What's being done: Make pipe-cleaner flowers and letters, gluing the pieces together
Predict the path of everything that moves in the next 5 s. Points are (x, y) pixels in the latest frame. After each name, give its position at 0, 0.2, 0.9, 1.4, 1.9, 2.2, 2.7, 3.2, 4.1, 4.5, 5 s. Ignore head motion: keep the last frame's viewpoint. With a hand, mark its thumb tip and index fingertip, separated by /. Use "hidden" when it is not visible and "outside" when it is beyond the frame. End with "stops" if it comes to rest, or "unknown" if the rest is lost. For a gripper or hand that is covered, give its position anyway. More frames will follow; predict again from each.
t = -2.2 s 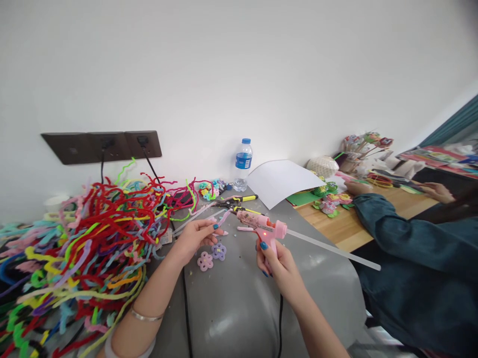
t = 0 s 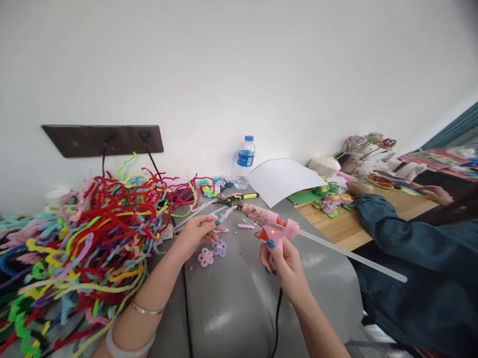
pink hot glue gun: (272, 224) (263, 223) (256, 226) (258, 225) (256, 226) (258, 225) (287, 224) (308, 230) (301, 226) stops
pink pipe-cleaner stem: (225, 215) (225, 216) (222, 215) (223, 215) (222, 215) (223, 215) (218, 208) (219, 207) (210, 200) (212, 201) (225, 210)
short pink pipe-cleaner piece: (246, 227) (246, 227) (246, 227) (246, 227) (246, 227) (246, 227) (246, 227) (246, 227) (246, 227) (247, 225) (241, 206)
left hand: (223, 222)/(218, 222) (224, 223)/(219, 221) (221, 220)/(217, 220) (221, 221)/(217, 220) (221, 220)/(217, 220) (221, 221)/(217, 220) (216, 217)/(214, 215) (220, 219)/(216, 219) (214, 212)/(208, 215) (216, 214)/(211, 216) (227, 221)/(222, 225)
right hand: (268, 238)/(257, 244) (263, 238)/(258, 250) (255, 242)/(262, 261) (256, 241)/(262, 261) (255, 243)/(258, 256) (257, 242)/(253, 251) (288, 234)/(270, 237) (309, 228)/(304, 245) (274, 232)/(273, 233) (256, 228)/(253, 230) (249, 208)/(252, 209)

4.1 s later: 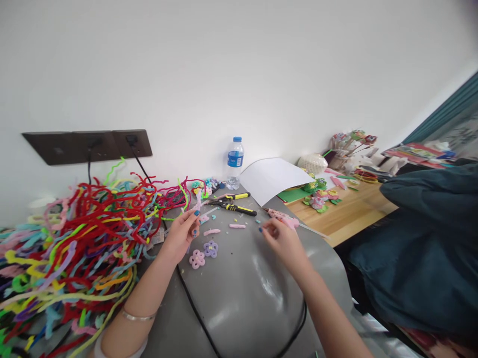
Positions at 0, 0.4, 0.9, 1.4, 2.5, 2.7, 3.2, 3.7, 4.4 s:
pink pipe-cleaner stem: (199, 202) (201, 204) (214, 212) (216, 216) (221, 223) (222, 224) (212, 212) (203, 208) (213, 213)
short pink pipe-cleaner piece: (238, 226) (237, 225) (227, 206) (220, 207) (223, 214) (224, 215) (214, 203) (205, 198) (216, 204)
short pink pipe-cleaner piece: (212, 232) (212, 232) (212, 232) (212, 232) (212, 232) (212, 232) (212, 232) (211, 230) (221, 215)
left hand: (203, 214)/(197, 217) (204, 216)/(201, 218) (216, 222)/(212, 227) (218, 223)/(213, 229) (221, 231)/(217, 231) (221, 232)/(219, 232) (213, 221)/(208, 225) (206, 218)/(201, 223) (215, 223)/(212, 226)
right hand: (264, 230)/(263, 232) (247, 227)/(244, 230) (236, 208)/(239, 209) (231, 208)/(231, 207) (232, 215)/(233, 215) (233, 216)/(235, 216) (236, 210)/(236, 210) (220, 232)/(218, 233) (228, 219)/(230, 216)

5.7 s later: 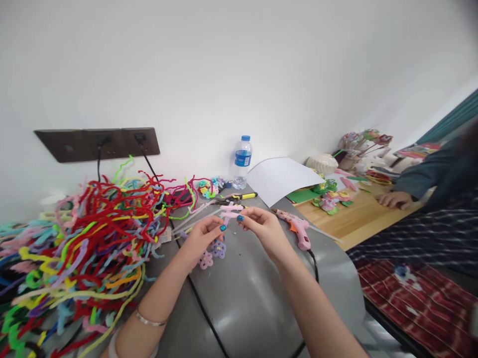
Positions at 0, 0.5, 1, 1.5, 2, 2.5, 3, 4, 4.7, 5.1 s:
pink pipe-cleaner stem: (226, 220) (228, 224) (229, 225) (230, 225) (227, 222) (228, 223) (207, 205) (222, 217) stops
short pink pipe-cleaner piece: (231, 208) (233, 213) (233, 214) (234, 213) (234, 212) (232, 211) (209, 194) (228, 206) stops
short pink pipe-cleaner piece: (229, 214) (232, 219) (232, 220) (233, 220) (230, 217) (229, 217) (210, 201) (227, 212) stops
purple pipe-cleaner flower: (219, 250) (219, 250) (219, 250) (219, 250) (219, 250) (219, 250) (219, 250) (229, 227) (234, 228) (239, 234)
left hand: (229, 228)/(224, 226) (230, 230)/(225, 230) (229, 232)/(226, 232) (230, 233)/(227, 232) (228, 229)/(225, 229) (229, 230)/(225, 234) (210, 214)/(207, 216) (223, 225)/(222, 228) stops
right hand: (237, 217)/(238, 217) (239, 220)/(240, 220) (239, 221)/(239, 221) (239, 221)/(240, 221) (239, 218)/(239, 217) (238, 218)/(239, 219) (242, 222)/(244, 225) (229, 228)/(231, 227) (233, 229)/(233, 230) (246, 227)/(245, 225)

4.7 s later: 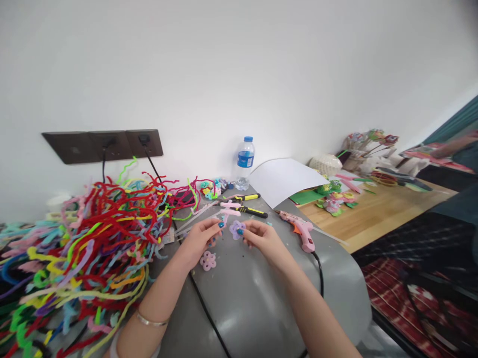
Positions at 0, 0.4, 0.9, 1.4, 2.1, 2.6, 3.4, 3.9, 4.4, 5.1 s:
pink pipe-cleaner stem: (225, 218) (225, 218) (227, 222) (231, 225) (232, 229) (229, 240) (229, 242) stops
short pink pipe-cleaner piece: (230, 205) (231, 207) (234, 210) (238, 213) (239, 217) (238, 233) (239, 238) (236, 236) stops
short pink pipe-cleaner piece: (230, 212) (230, 212) (233, 216) (236, 219) (236, 223) (235, 239) (234, 243) stops
purple pipe-cleaner flower: (238, 230) (242, 235) (251, 221) hidden hidden (252, 221) stops
left hand: (227, 225)/(224, 228) (228, 226)/(225, 230) (229, 228)/(227, 231) (232, 231)/(230, 234) (233, 236)/(231, 240) (230, 246)/(218, 253) (221, 247)/(224, 247) (221, 247)/(223, 250) (224, 247)/(225, 252) (224, 247)/(226, 251)
right hand: (236, 230)/(236, 231) (249, 228)/(248, 226) (256, 216)/(259, 222) (244, 220)/(246, 218) (243, 226)/(245, 229) (258, 231)/(264, 237) (248, 241)/(245, 240) (244, 239)/(239, 240) (239, 240)/(236, 238) (238, 239)/(236, 239)

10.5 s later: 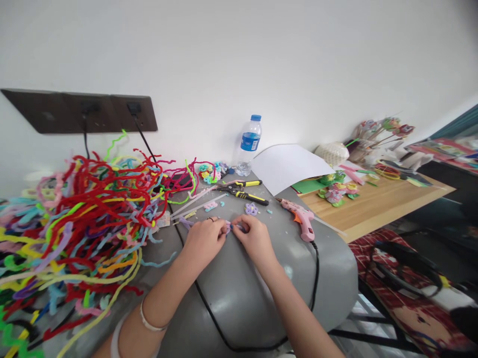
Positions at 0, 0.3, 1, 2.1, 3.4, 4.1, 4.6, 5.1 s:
pink pipe-cleaner stem: hidden hidden (228, 231) (228, 231) (227, 230) (227, 229) (224, 222) (221, 223)
short pink pipe-cleaner piece: (228, 224) (228, 223) (231, 223) (230, 223) (228, 223) (234, 222) (229, 214) (227, 215)
short pink pipe-cleaner piece: (226, 229) (227, 228) (230, 228) (229, 228) (228, 227) (232, 226) (228, 219) (226, 219)
purple pipe-cleaner flower: (251, 209) (251, 209) (251, 209) (251, 209) (251, 209) (250, 207) (260, 216) (233, 237)
left hand: (221, 232)/(226, 234) (220, 233)/(225, 235) (220, 233)/(225, 235) (219, 234)/(225, 236) (219, 234)/(224, 235) (215, 232)/(219, 235) (214, 228)/(217, 230) (211, 228)/(214, 228)
right hand: (236, 227)/(232, 228) (236, 226)/(233, 227) (239, 226)/(234, 226) (236, 228)/(238, 229) (235, 227)/(230, 227) (253, 211)/(255, 210) (263, 218)/(262, 217) (238, 237)/(239, 235)

